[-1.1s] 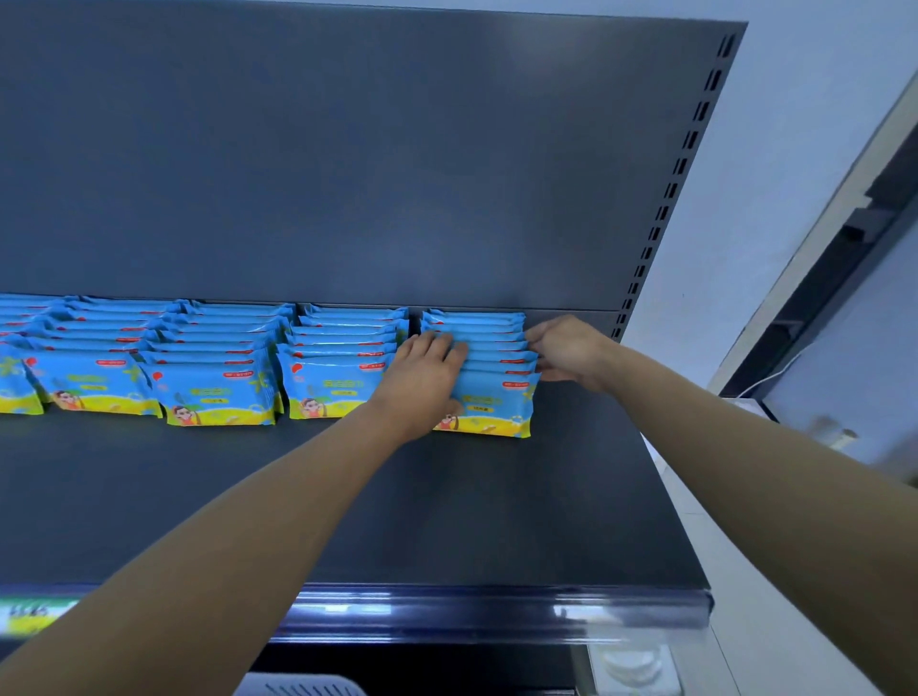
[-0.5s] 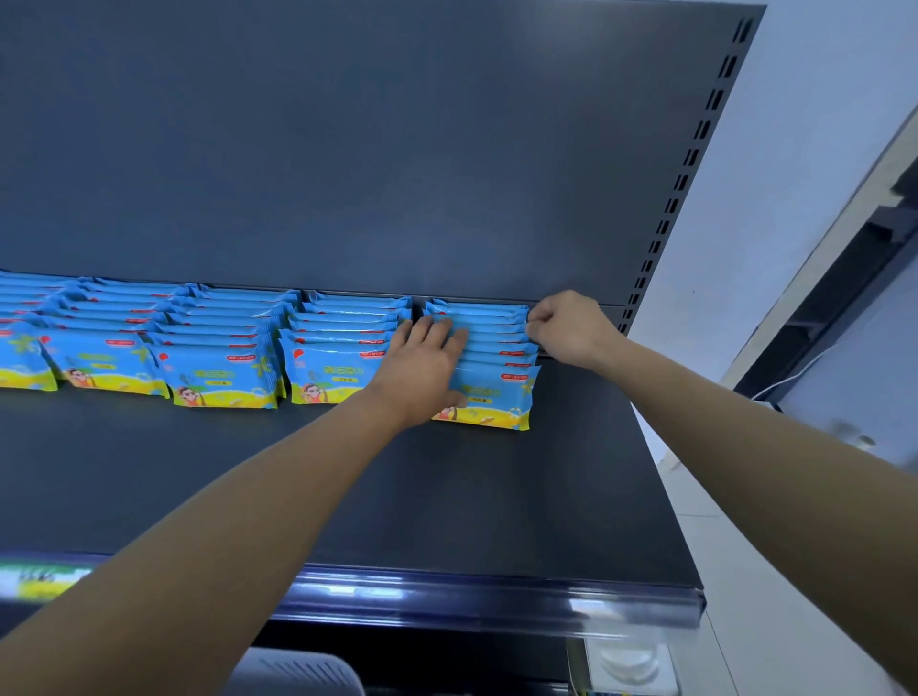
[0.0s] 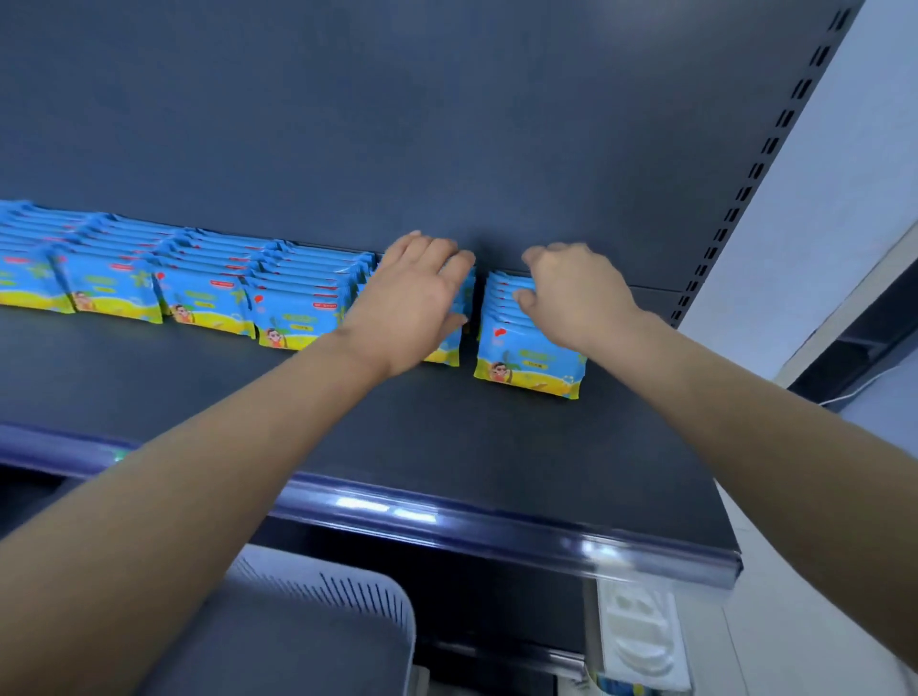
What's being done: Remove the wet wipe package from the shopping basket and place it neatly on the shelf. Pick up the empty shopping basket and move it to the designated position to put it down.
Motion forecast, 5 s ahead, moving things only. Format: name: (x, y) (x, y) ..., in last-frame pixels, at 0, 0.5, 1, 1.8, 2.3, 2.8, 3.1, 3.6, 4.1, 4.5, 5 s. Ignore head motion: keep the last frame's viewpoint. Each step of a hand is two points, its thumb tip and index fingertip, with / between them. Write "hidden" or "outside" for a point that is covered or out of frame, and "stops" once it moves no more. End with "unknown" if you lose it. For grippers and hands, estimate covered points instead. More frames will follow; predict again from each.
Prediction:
gray slotted plastic basket: (280, 639) (280, 639) (301, 649) (344, 647) outside outside hidden hidden hidden hidden hidden
left hand: (451, 318)/(456, 258) (134, 480)/(122, 390) (53, 654)/(65, 584) (143, 580)/(113, 629) outside outside unknown
right hand: (523, 283)/(539, 271) (237, 454)/(299, 402) outside/(363, 646) outside outside unknown

